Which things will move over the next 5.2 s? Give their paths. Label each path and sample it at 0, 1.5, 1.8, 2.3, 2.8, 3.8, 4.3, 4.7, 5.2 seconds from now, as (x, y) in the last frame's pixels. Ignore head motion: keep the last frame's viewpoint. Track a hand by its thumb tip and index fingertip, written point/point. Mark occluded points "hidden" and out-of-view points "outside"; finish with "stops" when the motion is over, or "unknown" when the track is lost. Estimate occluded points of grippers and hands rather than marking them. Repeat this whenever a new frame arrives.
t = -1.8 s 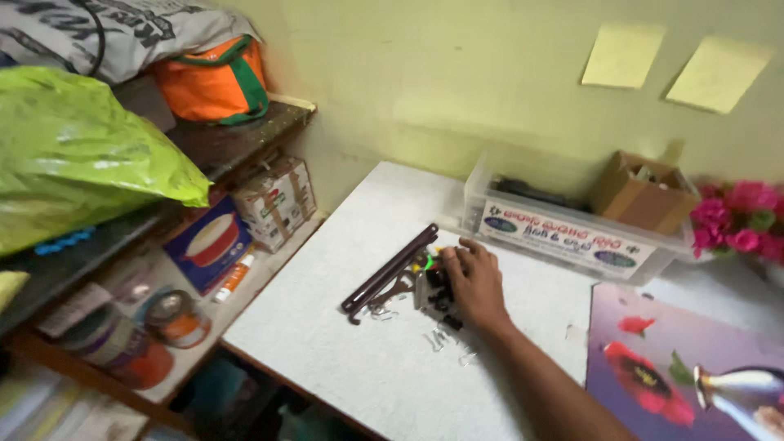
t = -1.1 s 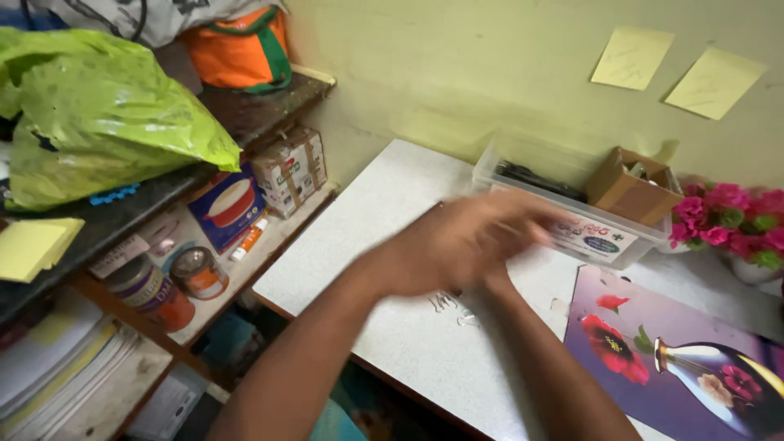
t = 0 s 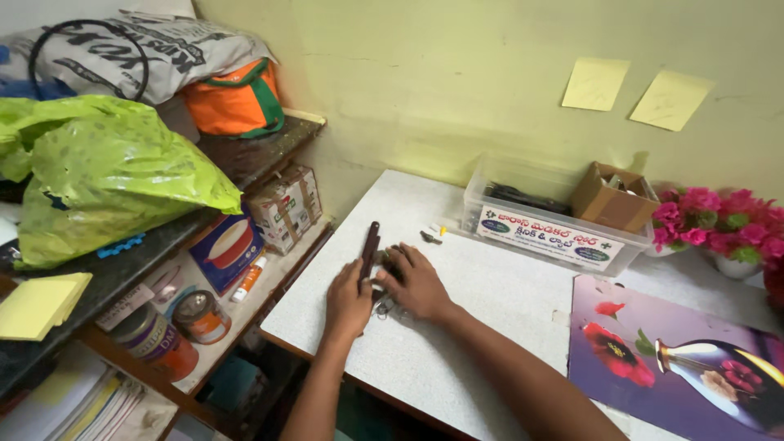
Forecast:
yellow push pin: (442, 230) (442, 230) (442, 230) (400, 269) hidden hidden (414, 263) stops
left hand: (367, 281)/(359, 258) (364, 277)/(360, 268) (363, 288)/(355, 272) (367, 291)/(358, 272) (372, 296)/(357, 273) (370, 295)/(365, 281) (346, 288)/(351, 272) (344, 287)/(351, 273) (382, 307)/(361, 278)
right hand: (383, 274)/(393, 249) (387, 262)/(379, 254) (433, 333)/(427, 271) (401, 344)/(402, 268) (403, 256)/(410, 229) (395, 275)/(394, 256) (361, 356)/(360, 318) (376, 323)/(373, 307) (401, 304)/(421, 261)

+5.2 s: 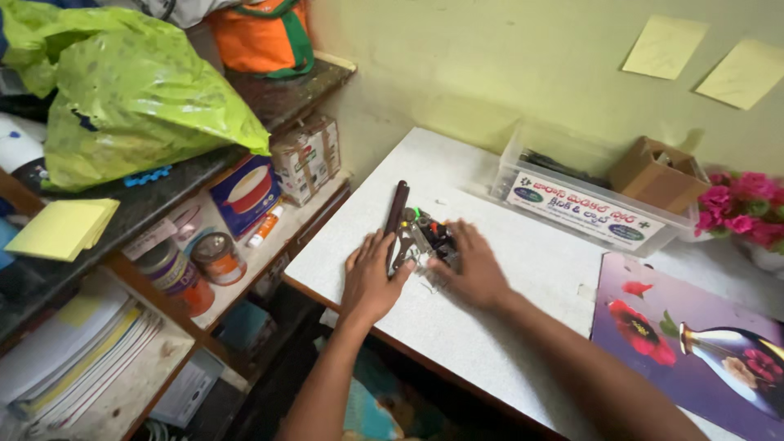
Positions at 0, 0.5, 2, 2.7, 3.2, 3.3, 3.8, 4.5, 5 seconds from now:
left hand: (411, 263)/(389, 233) (406, 258)/(388, 233) (404, 263)/(398, 239) (403, 264)/(395, 239) (403, 264)/(396, 240) (403, 264)/(394, 239) (404, 264)/(396, 240) (406, 271)/(400, 241) (415, 275)/(411, 238)
right hand: (429, 262)/(452, 220) (422, 217)/(439, 198) (461, 236)/(451, 230) (440, 244)/(442, 230) (443, 235)/(447, 224) (429, 225)/(437, 216) (454, 266)/(446, 259) (451, 253)/(438, 249) (438, 253)/(433, 249)

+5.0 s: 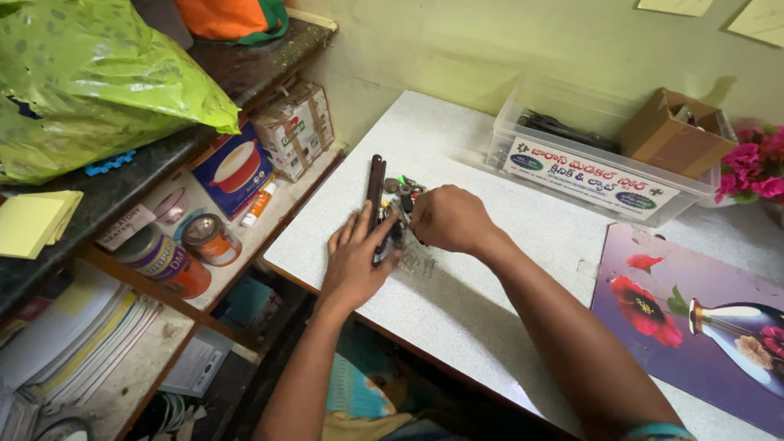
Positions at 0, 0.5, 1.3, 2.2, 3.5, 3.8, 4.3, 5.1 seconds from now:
small black binder clip: (425, 244) (429, 244) hidden (422, 227) stops
left hand: (401, 254)/(396, 214) (401, 252)/(393, 213) (411, 248)/(393, 203) (382, 244)/(366, 201) (404, 264)/(400, 264) (397, 250)/(393, 247) (397, 250)/(393, 241) (393, 256)/(394, 249)
right hand: (425, 230)/(420, 226) (430, 232)/(430, 232) (420, 199)/(421, 196) (461, 247)/(457, 232) (447, 226)/(445, 222) (443, 239)/(442, 230) (429, 239)/(423, 228) (454, 252)/(449, 234)

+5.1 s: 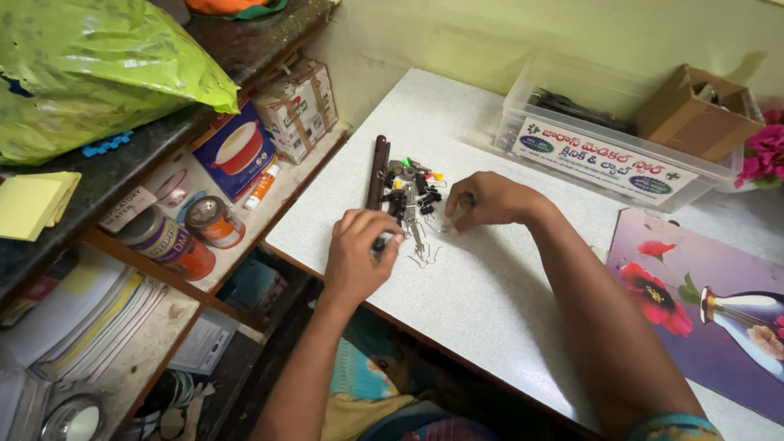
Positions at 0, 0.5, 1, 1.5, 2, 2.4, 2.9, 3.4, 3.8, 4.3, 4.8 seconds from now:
left hand: (399, 237)/(399, 230) (357, 241)/(369, 226) (360, 238)/(372, 228) (364, 236)/(374, 227) (363, 233)/(373, 224) (364, 233)/(373, 225) (409, 264)/(422, 240) (396, 245)/(410, 230) (394, 243)/(398, 230) (391, 241)/(398, 222) (392, 251)/(396, 246)
right hand: (462, 235)/(457, 216) (443, 237)/(442, 219) (428, 219)/(423, 204) (401, 241)/(392, 236) (402, 253)/(401, 236) (438, 177)/(435, 178) (482, 226)/(486, 216) (430, 245)/(422, 236) (420, 247)/(412, 238) (408, 230)/(406, 223) (420, 249)/(413, 243)

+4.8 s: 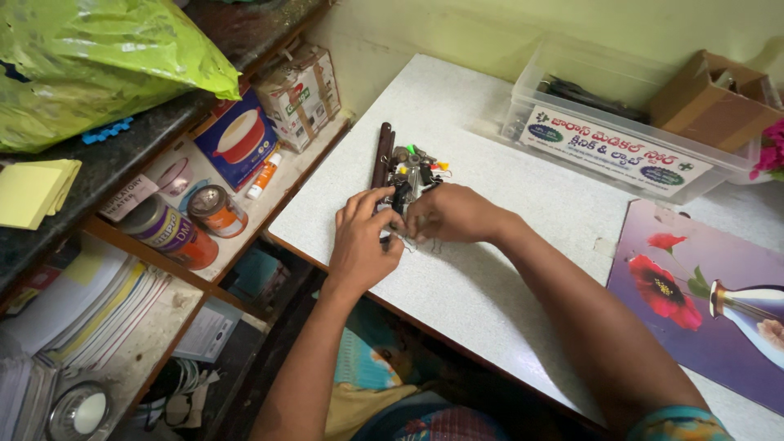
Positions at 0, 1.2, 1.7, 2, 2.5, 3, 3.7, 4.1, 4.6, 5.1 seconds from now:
large black binder clip: (437, 188) (437, 188) (437, 188) (437, 188) (437, 188) (437, 188) (437, 188) (442, 191) (438, 191) (425, 210)
left hand: (391, 242)/(395, 236) (388, 234)/(394, 224) (401, 236)/(398, 234) (404, 226)/(396, 222) (403, 226)/(400, 223) (393, 220)/(392, 197) (412, 228)/(398, 191) (410, 228)/(397, 193) (410, 226)/(386, 183) (404, 227)/(377, 177)
right hand: (420, 239)/(413, 233) (409, 227)/(409, 220) (406, 222)/(407, 216) (420, 231)/(415, 215) (410, 227)/(413, 222) (467, 143)/(471, 158) (444, 166)/(445, 175) (443, 207)/(443, 183) (452, 171)/(457, 175) (435, 186)/(411, 182)

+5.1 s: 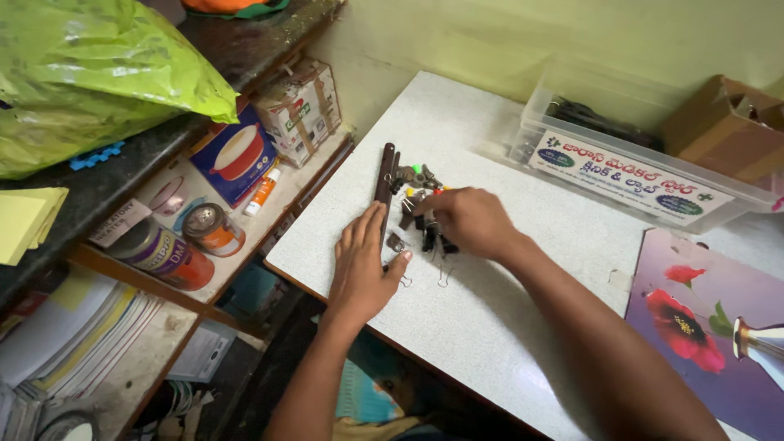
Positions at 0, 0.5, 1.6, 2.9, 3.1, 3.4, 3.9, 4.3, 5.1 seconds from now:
flat brown hook piece: (397, 240) (405, 226) (411, 229) (411, 229) (411, 231) (417, 225) stops
slim silver metal tool: (425, 224) (434, 234) (446, 236) stops
large black binder clip: (429, 239) (450, 290) (458, 310) stops
black binder clip: (420, 224) (419, 281) stops
left hand: (408, 257)/(379, 204) (408, 259)/(400, 235) (396, 249)/(373, 202) (403, 252)/(373, 201) (402, 252)/(374, 200) (411, 264)/(396, 219) (407, 257)/(401, 225) (406, 259)/(399, 222) (406, 254)/(395, 221)
right hand: (440, 214)/(415, 209) (449, 209)/(423, 201) (436, 181)/(417, 171) (449, 188)/(429, 183) (455, 232)/(431, 229) (462, 233)/(444, 224) (443, 259)/(434, 252) (436, 268)/(426, 256) (513, 176)/(510, 177)

